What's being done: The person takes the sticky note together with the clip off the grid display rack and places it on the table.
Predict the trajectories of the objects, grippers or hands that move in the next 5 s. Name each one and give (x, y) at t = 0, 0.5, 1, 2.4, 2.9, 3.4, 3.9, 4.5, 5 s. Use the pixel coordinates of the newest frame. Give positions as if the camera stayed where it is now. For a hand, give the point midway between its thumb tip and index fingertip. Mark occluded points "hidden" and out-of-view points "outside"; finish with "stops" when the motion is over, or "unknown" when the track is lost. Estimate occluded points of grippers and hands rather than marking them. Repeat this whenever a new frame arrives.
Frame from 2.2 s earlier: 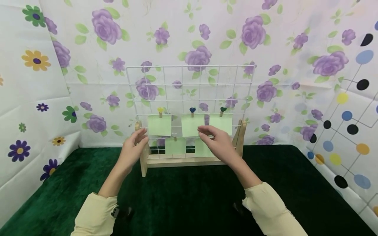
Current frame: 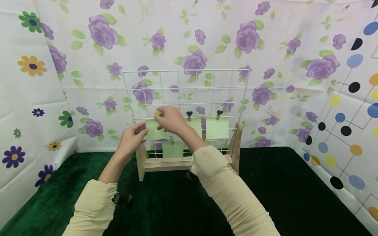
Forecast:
light green sticky note: (157, 130) (158, 131) (157, 131) (158, 130) (157, 131) (159, 135) (160, 142) (154, 149) (145, 158)
yellow heart wooden clip: (157, 115) (157, 115) (156, 116) (156, 117) (156, 116) (158, 119) (164, 130) (175, 137) (189, 146)
left hand: (146, 126) (146, 127) (149, 129) (150, 129) (150, 130) (151, 133) (151, 139) (143, 145) (135, 151)
right hand: (154, 113) (153, 113) (153, 115) (152, 117) (152, 116) (153, 117) (160, 130) (171, 136) (185, 144)

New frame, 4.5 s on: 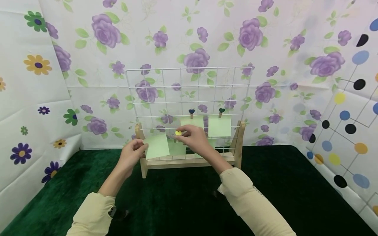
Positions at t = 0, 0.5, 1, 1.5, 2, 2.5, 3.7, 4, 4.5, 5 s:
light green sticky note: (157, 146) (149, 155) (148, 164) (145, 172) (138, 179) (129, 183) (128, 187) (124, 188) stops
yellow heart wooden clip: (178, 135) (192, 144) (204, 154) (218, 159) (233, 165) (245, 168) (250, 177) stops
left hand: (146, 142) (138, 149) (135, 158) (131, 165) (124, 169) (116, 172) (111, 177) (110, 175) (115, 170) (126, 162)
right hand: (174, 134) (187, 142) (199, 152) (212, 156) (227, 161) (240, 163) (243, 171) (245, 169) (247, 164) (247, 151)

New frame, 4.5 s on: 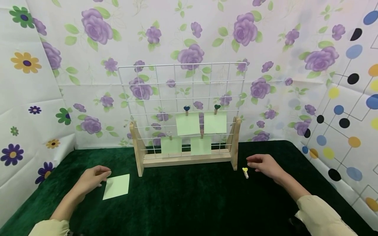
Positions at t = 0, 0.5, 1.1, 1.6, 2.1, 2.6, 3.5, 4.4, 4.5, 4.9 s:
left hand: (111, 169) (121, 161) (144, 152) (163, 138) (169, 131) (173, 124) (175, 121) (177, 118) stops
right hand: (243, 160) (243, 147) (229, 133) (216, 124) (201, 114) (189, 108) (183, 107) stops

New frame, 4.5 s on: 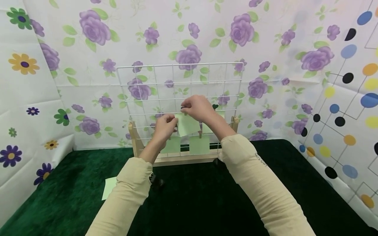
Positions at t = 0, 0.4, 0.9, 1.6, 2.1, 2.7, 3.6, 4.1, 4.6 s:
light green sticky note: (188, 124) (187, 124) (187, 124) (187, 124) (187, 125) (186, 129) (175, 147) (165, 160) (154, 173)
blue heart wooden clip: (184, 109) (184, 110) (184, 110) (184, 110) (182, 108) (184, 111) (203, 128) (213, 144) (225, 152)
left hand: (176, 118) (176, 117) (175, 117) (176, 117) (175, 118) (174, 121) (165, 137) (155, 149) (144, 161)
right hand: (180, 109) (180, 109) (180, 109) (180, 108) (178, 106) (179, 110) (199, 127) (208, 142) (221, 150)

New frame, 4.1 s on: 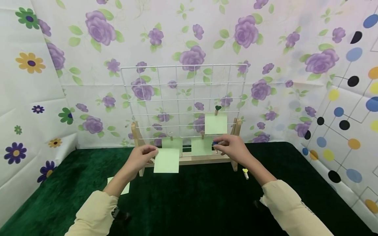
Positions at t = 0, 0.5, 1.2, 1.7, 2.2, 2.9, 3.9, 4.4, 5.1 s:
light green sticky note: (167, 161) (155, 174) (145, 179) (145, 182) (141, 185) (142, 184) (146, 184) (141, 186) (141, 186)
blue heart wooden clip: (215, 146) (227, 154) (244, 165) (251, 169) (253, 171) (252, 173) stops
left hand: (157, 149) (147, 161) (135, 169) (134, 173) (133, 173) (133, 174) (133, 174) (132, 172) (147, 158)
right hand: (211, 144) (223, 151) (238, 161) (244, 163) (247, 166) (247, 168) (247, 167) (247, 154) (242, 135)

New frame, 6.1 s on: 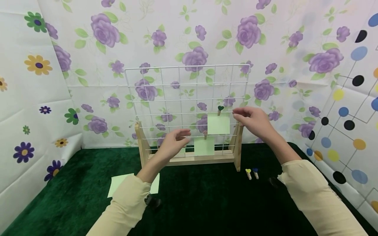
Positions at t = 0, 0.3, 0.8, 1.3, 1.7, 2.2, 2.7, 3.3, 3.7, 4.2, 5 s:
left hand: (188, 134) (195, 128) (202, 122) (206, 120) (207, 119) (207, 118) (208, 118) (209, 118) (208, 118) (208, 118) (205, 120)
right hand: (230, 114) (225, 111) (221, 110) (217, 107) (217, 106) stops

